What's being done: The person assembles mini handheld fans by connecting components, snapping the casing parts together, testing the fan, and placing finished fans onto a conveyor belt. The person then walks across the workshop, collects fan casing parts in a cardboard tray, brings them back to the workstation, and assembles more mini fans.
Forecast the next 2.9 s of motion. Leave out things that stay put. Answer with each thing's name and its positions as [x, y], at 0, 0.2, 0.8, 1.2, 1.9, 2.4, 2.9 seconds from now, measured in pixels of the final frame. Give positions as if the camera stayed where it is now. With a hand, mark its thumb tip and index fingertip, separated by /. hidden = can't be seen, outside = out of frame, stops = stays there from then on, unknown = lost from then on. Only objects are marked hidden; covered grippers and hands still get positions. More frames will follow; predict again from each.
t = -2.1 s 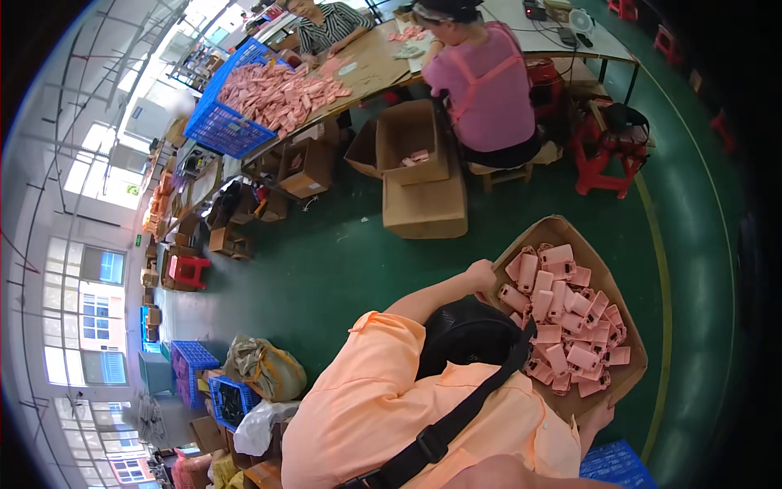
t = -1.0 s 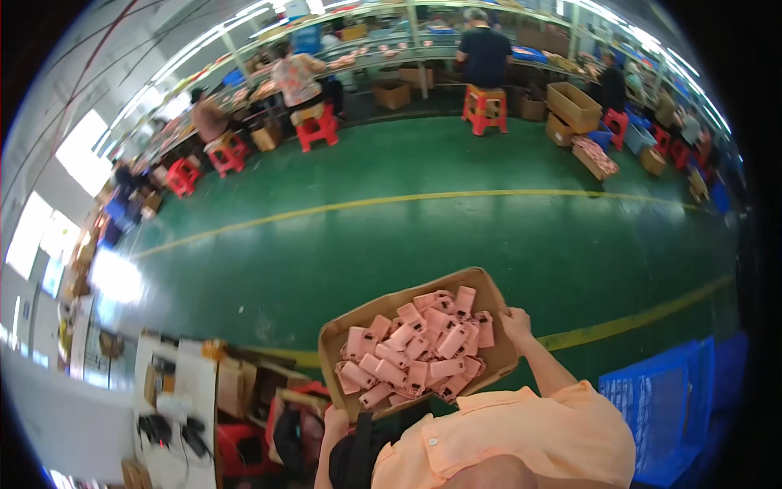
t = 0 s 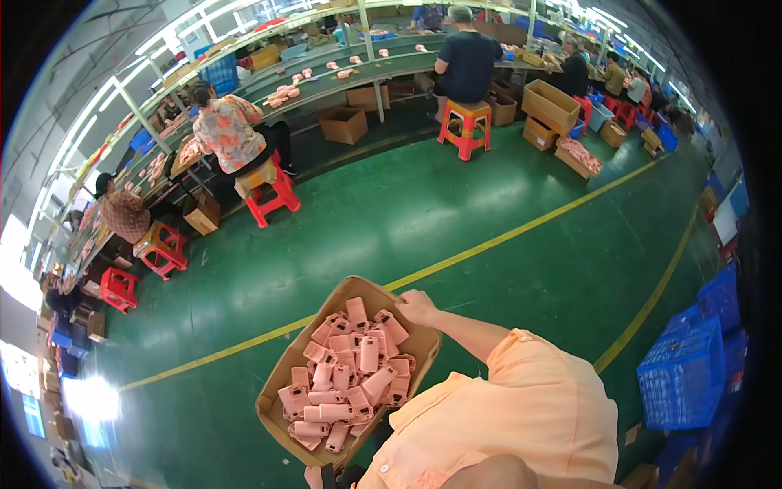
shallow cardboard tray: [347, 373] [287, 360] [164, 321] [131, 316] [98, 293] [54, 337] [59, 306]
pile of pink casing parts: [347, 373] [298, 365] [192, 333] [155, 329] [121, 304] [76, 341] [77, 312]
left hand: [322, 449]/[323, 449] [261, 437]/[264, 437] [150, 388]/[152, 383] [130, 381]/[131, 377] [87, 329]/[90, 329] [55, 373]/[56, 371] [56, 339]/[58, 338]
right hand: [395, 304]/[400, 306] [329, 296]/[335, 298] [192, 269]/[197, 271] [143, 268]/[147, 270] [116, 258]/[119, 257] [60, 305]/[61, 305] [66, 279]/[68, 276]

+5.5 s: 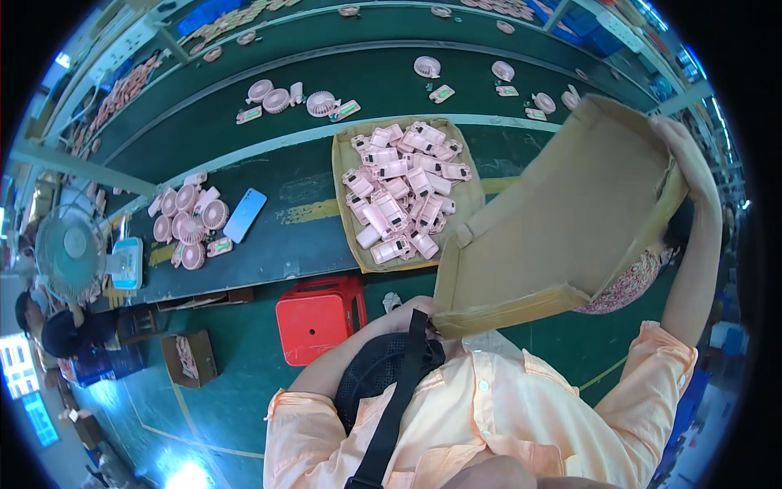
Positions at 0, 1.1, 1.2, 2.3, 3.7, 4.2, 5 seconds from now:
shallow cardboard tray: [562, 222] outside outside outside outside outside outside
left hand: [444, 313]/[449, 313] [589, 485]/[586, 482] outside outside outside outside outside/[640, 486]
right hand: [659, 121]/[653, 118] outside outside outside outside outside [621, 474]/[621, 474]

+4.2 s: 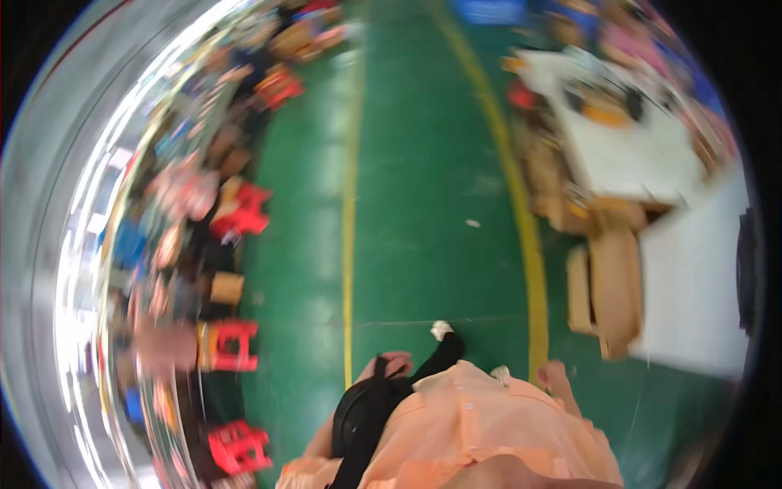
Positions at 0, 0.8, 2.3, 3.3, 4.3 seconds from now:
left hand: [398, 362]/[402, 357] [206, 320]/[205, 315] [142, 411]/[139, 411] [159, 439]/[159, 439] [122, 463]/[123, 462]
right hand: [541, 366]/[541, 367] [381, 232]/[383, 230] [209, 330]/[211, 327] [176, 399]/[176, 396] [161, 404]/[162, 403]

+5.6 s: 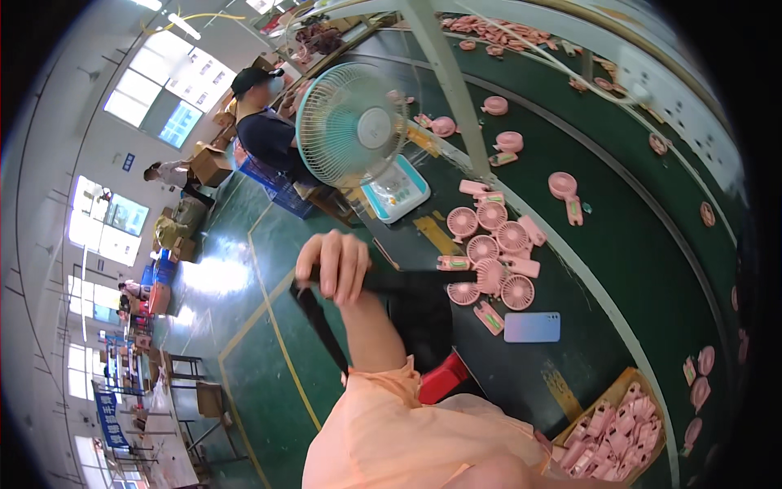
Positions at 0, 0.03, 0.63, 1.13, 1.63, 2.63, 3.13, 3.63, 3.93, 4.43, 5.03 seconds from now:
black shoulder bag: [413, 312] [406, 300] [404, 232] [436, 243] [438, 250] stops
pink round fan head: [562, 186] [562, 186] [562, 186] [562, 186] [562, 186] [562, 186] [604, 235] [574, 344] [597, 387] [581, 412] [548, 414]
pink fan handle with green battery: [574, 211] [574, 211] [574, 211] [574, 211] [574, 211] [574, 211] [603, 264] [535, 397] [523, 410] [503, 406] [513, 397]
left hand: [296, 281]/[295, 283] [291, 262]/[289, 261] [347, 161]/[356, 155] [446, 195]/[451, 196] [505, 303]/[512, 291] [531, 396]/[532, 397] [525, 397]/[536, 395] [531, 410]/[554, 396] [526, 417]/[529, 427] [516, 415]/[510, 413] [521, 400]/[527, 401]
right hand: [533, 429]/[518, 433] [531, 426]/[515, 430] [512, 418]/[511, 423] [517, 404]/[520, 405] [532, 405]/[533, 407] [604, 282]/[606, 286] [588, 244]/[609, 231] [557, 359]/[590, 346] [581, 400]/[600, 394] [570, 422]/[583, 410] [538, 407]/[556, 400]

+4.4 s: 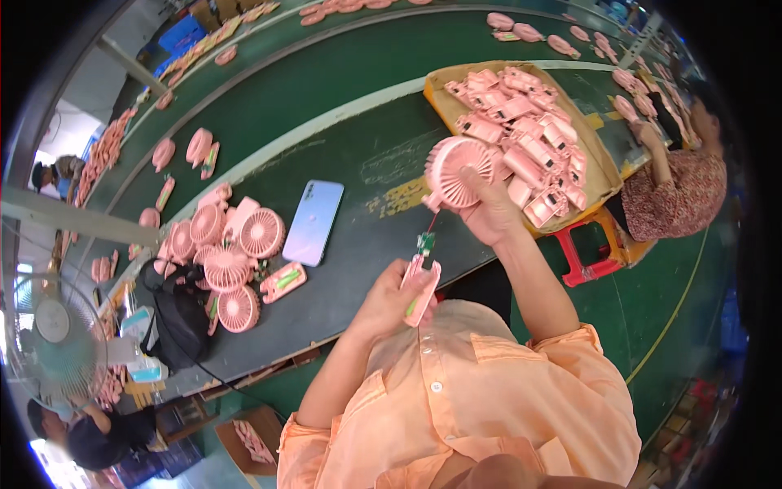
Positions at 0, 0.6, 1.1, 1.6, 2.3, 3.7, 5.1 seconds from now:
pink round fan head: [461, 172] [450, 225] [421, 224] [418, 223] [420, 228] [411, 231] [417, 225]
pink fan handle with green battery: [419, 290] [411, 274] [417, 288] [416, 290] [429, 295] stops
left hand: [430, 269]/[426, 279] [410, 258]/[415, 248] [405, 251]/[417, 257] [404, 258]/[414, 250] [407, 270]/[417, 255] [406, 262]/[416, 260] [412, 257]/[422, 255]
right hand: [467, 167]/[454, 149] [426, 227]/[424, 196] [430, 227]/[438, 220] [418, 257]/[420, 259] [426, 262]/[430, 265] [426, 260]/[434, 261] [441, 286]/[429, 271]

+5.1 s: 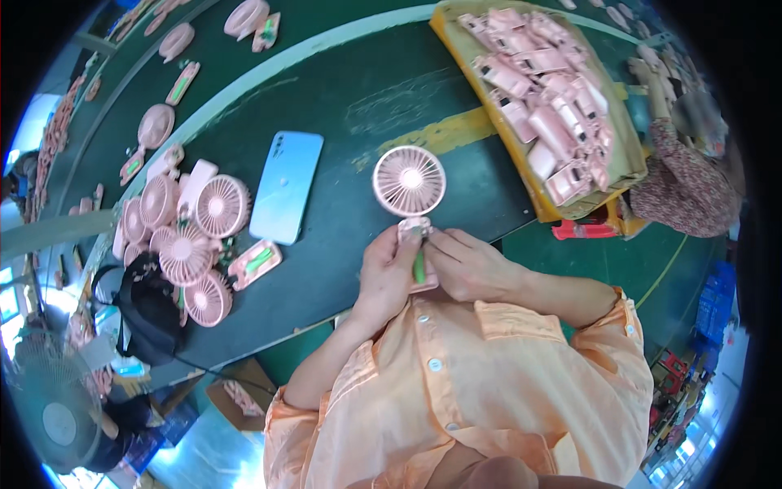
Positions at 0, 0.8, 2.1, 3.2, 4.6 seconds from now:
pink round fan head: [409, 181] [369, 182] [377, 185] [377, 186] [409, 154]
pink fan handle with green battery: [418, 257] [400, 255] [408, 257] [405, 259] [425, 236]
pink handle cover: hidden [434, 213] [441, 218] [431, 245] [426, 235]
left hand: [412, 236]/[423, 233] [383, 230]/[400, 218] [392, 231]/[410, 219] [395, 243]/[407, 223] [435, 241]/[423, 193]
right hand: [445, 273]/[432, 255] [454, 222]/[458, 217] [479, 203]/[478, 200] [433, 264]/[444, 257] [424, 225]/[411, 204]

